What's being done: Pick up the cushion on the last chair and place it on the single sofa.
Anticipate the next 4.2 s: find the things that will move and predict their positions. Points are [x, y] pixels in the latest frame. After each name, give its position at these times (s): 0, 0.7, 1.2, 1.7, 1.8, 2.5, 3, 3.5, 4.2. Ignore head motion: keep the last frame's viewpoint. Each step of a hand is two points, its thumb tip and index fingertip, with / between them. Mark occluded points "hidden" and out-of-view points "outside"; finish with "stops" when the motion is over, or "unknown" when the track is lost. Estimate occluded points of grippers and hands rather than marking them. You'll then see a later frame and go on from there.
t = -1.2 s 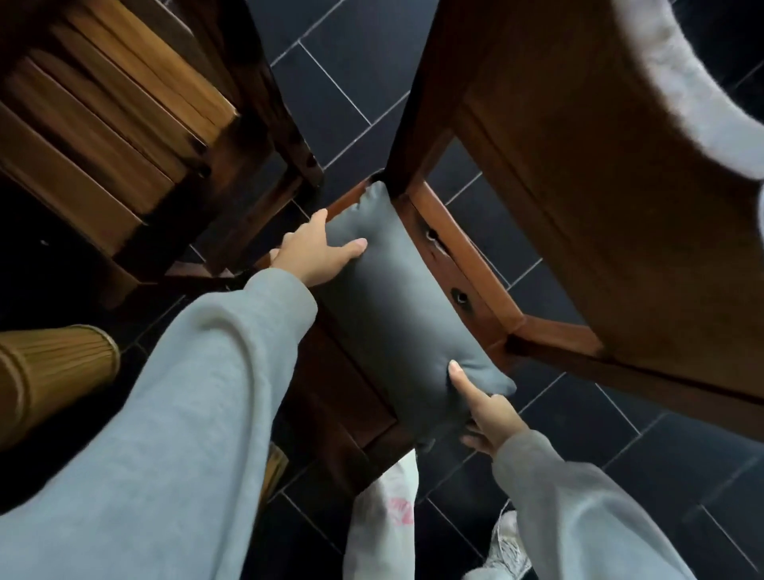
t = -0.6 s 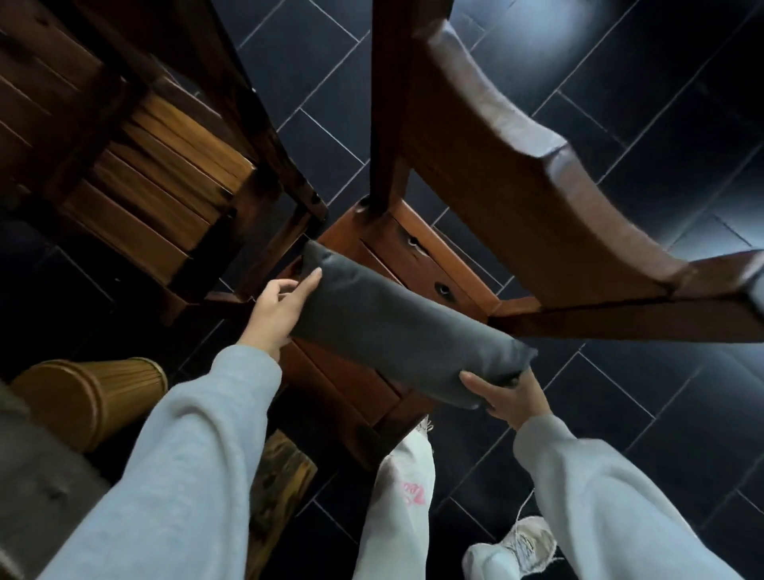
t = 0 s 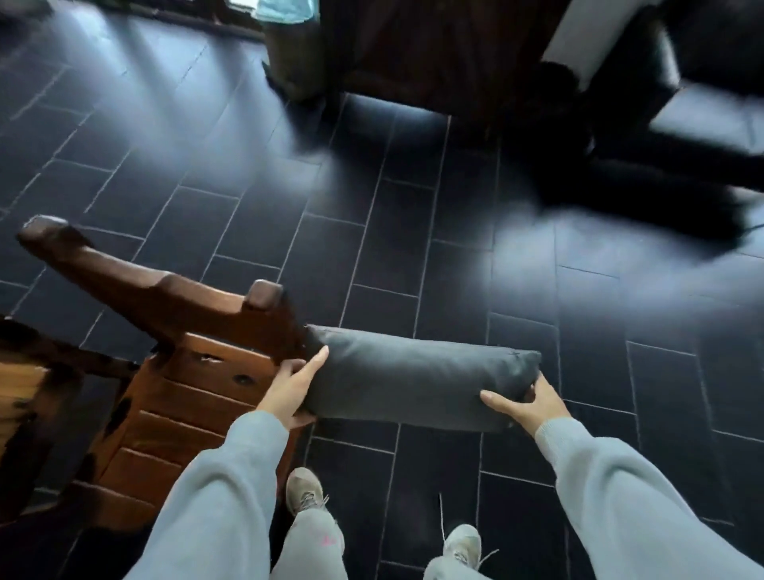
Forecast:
gray rectangular cushion: [418, 379] outside outside outside outside outside outside outside [690, 60]
left hand: [325, 345]/[316, 359] outside outside outside outside outside outside outside [697, 76]/[694, 80]
right hand: [478, 397]/[506, 370] outside outside outside outside outside outside outside [689, 40]/[678, 45]

